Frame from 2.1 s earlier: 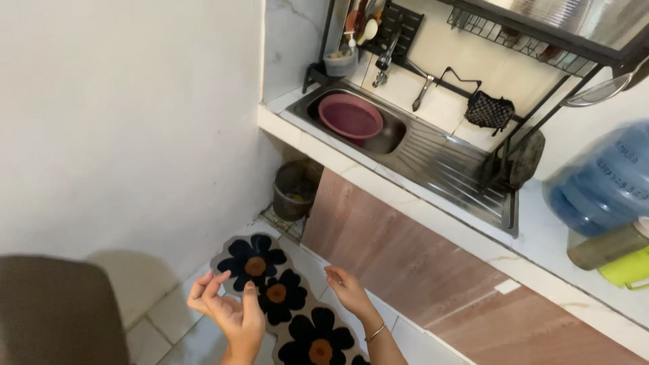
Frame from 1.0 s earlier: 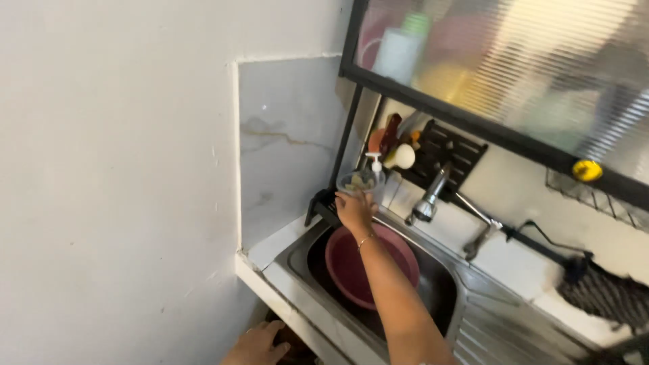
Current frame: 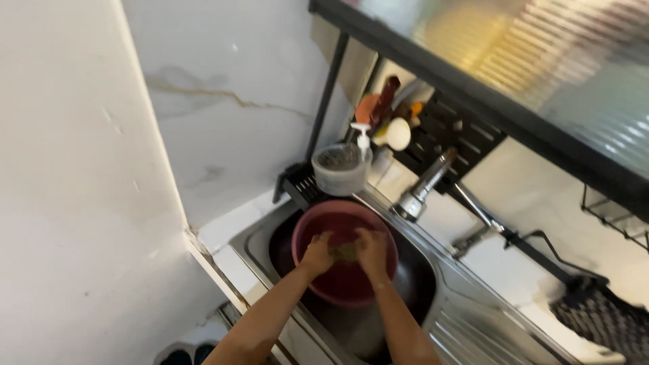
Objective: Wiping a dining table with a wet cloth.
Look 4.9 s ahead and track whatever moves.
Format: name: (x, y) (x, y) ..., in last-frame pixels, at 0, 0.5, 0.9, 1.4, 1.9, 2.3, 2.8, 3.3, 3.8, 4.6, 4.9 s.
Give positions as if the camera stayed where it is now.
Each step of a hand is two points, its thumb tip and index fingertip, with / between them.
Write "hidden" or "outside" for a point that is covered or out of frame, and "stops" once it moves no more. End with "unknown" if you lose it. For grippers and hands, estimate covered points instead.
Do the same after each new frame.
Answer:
olive-yellow cloth: (346, 250) (336, 266) (351, 238) (333, 263) (357, 239) (362, 232) (377, 247) outside hidden hidden hidden
left hand: (334, 249)/(329, 231) (329, 242)/(327, 244) (355, 217)/(355, 213) (317, 267)/(316, 256) (351, 241)/(348, 228) (344, 254)/(331, 230) (312, 295)/(309, 277) outside unknown
right hand: (363, 236)/(364, 227) (341, 257)/(341, 253) (366, 225)/(347, 218) (345, 258)/(345, 250) (372, 225)/(357, 231) (359, 221)/(358, 211) (371, 243)/(372, 242) unknown

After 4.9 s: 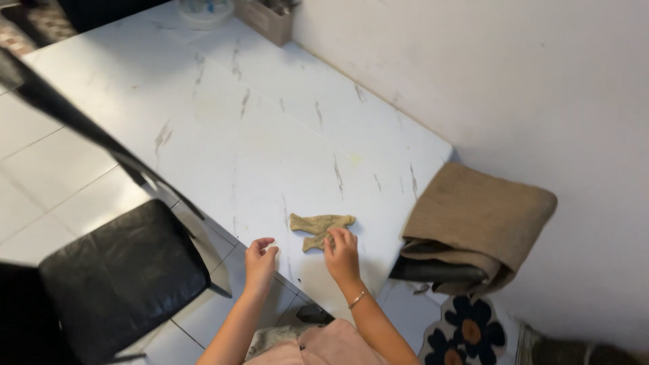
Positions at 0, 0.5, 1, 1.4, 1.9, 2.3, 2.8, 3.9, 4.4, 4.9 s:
olive-yellow cloth: (320, 228) (369, 217) (277, 205) (337, 215) (293, 182) (268, 192) (238, 164) (196, 144) (178, 135) (269, 134)
left hand: (276, 247)/(272, 239) (247, 219)/(248, 215) (236, 186)/(237, 183) (213, 169)/(213, 165) (188, 143)/(188, 137) (169, 141)/(170, 134) (149, 153)/(150, 147) (128, 57)/(131, 53) (137, 95)/(136, 92) (137, 101)/(137, 98)
right hand: (326, 238)/(329, 229) (355, 215)/(387, 214) (270, 213)/(288, 187) (324, 219)/(347, 202) (277, 181)/(306, 171) (255, 195)/(280, 177) (222, 170)/(246, 150) (189, 151)/(196, 132) (173, 139)/(184, 122) (242, 143)/(243, 137)

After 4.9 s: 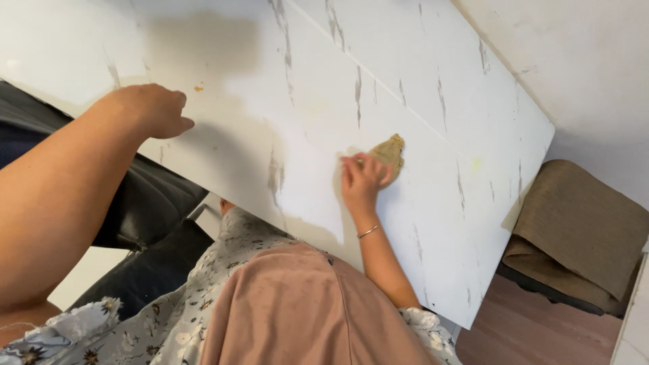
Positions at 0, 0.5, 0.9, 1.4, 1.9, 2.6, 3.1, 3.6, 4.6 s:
olive-yellow cloth: (384, 158) (405, 152) (206, 155) (272, 65) (262, 54) (381, 81) (97, 61) (337, 25) (400, 46)
left hand: (187, 122)/(174, 105) (186, 123)/(174, 106) (164, 100)/(153, 90) (94, 62)/(70, 39) (97, 68)/(77, 47) (90, 78)/(68, 55) (85, 79)/(71, 71) (76, 76)/(62, 59) (76, 75)/(62, 53)
right hand: (345, 168)/(346, 158) (375, 156)/(403, 147) (217, 186)/(205, 160) (251, 94)/(262, 60) (242, 81)/(240, 51) (345, 89)/(365, 66) (113, 114)/(94, 67) (295, 42)/(312, 15) (366, 45)/(390, 32)

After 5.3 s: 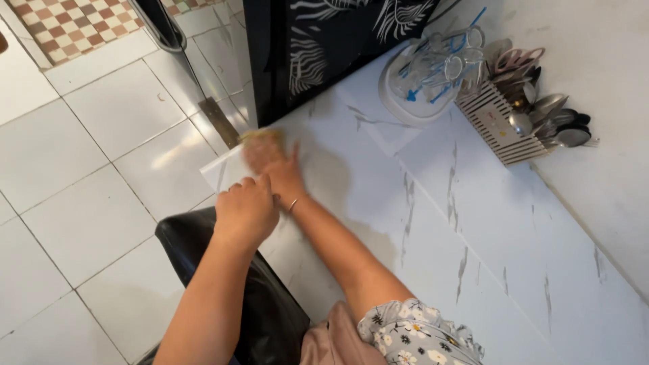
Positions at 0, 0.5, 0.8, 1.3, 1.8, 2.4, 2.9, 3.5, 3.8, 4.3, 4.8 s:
olive-yellow cloth: (262, 143) (450, 203) (369, 203) (525, 307) (434, 298) outside (464, 312) outside (494, 242) (456, 162) (468, 212)
left hand: (277, 200)/(262, 191) (275, 186)/(261, 175) (268, 167)/(256, 146) (281, 153)/(274, 129) (444, 268)/(449, 243) (460, 312)/(467, 273) (432, 292)/(428, 259) (377, 220)/(365, 194) (368, 186)/(358, 169) (362, 201)/(349, 182) (419, 214)/(415, 197)
right hand: (253, 178)/(252, 148) (414, 206)/(433, 189) (348, 222)/(369, 198) (487, 295)/(515, 289) (400, 317)/(430, 294) outside (433, 333)/(452, 308) (545, 338)/(572, 344) (454, 245)/(481, 232) (418, 177)/(437, 157) (433, 216)/(456, 201)

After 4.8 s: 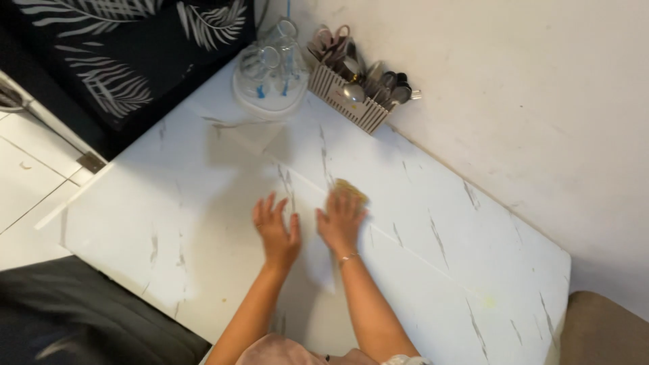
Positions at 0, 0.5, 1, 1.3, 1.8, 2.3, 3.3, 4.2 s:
olive-yellow cloth: (349, 196) (321, 196) (327, 197) (325, 199) (342, 233) (339, 302) (282, 253) (277, 258)
white rack of drinking glasses: (272, 73) (272, 73) (271, 72) (269, 87) (262, 157) (277, 240) stops
left hand: (290, 214)/(281, 200) (296, 139)/(289, 113) (294, 139)/(283, 112) (298, 149)/(286, 127) (295, 205)/(283, 180) (301, 275)/(299, 247) (254, 273)/(245, 251) (250, 265)/(247, 247)
right hand: (321, 210)/(336, 190) (298, 220)/(306, 195) (305, 222)/(311, 197) (306, 222)/(311, 199) (325, 254)/(330, 231) (339, 311)/(335, 297) (259, 269)/(276, 237) (272, 276)/(264, 256)

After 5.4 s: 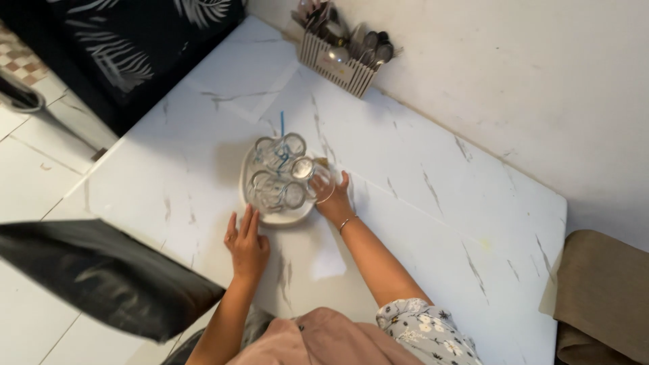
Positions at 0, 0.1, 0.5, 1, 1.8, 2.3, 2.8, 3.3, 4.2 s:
olive-yellow cloth: (320, 167) (317, 161) (306, 139) (313, 152) (321, 225) (296, 228) (312, 243) (312, 248) (282, 163)
white rack of drinking glasses: (283, 178) (285, 177) (290, 171) (287, 174) (300, 187) (301, 185) (306, 192) (317, 190) (329, 201)
left hand: (258, 237)/(256, 211) (259, 235)/(257, 211) (261, 229)/(260, 205) (265, 222)/(262, 206) (266, 228)/(264, 211) (266, 229)/(263, 213) (280, 246)/(280, 227) (296, 258)/(295, 249) (287, 163)/(295, 155)
right hand: (319, 194)/(313, 177) (314, 188)/(312, 172) (300, 164)/(297, 141) (312, 183)/(301, 161) (324, 242)/(310, 221) (294, 245)/(294, 219) (315, 243)/(309, 228) (323, 239)/(318, 230) (341, 235)/(340, 224)

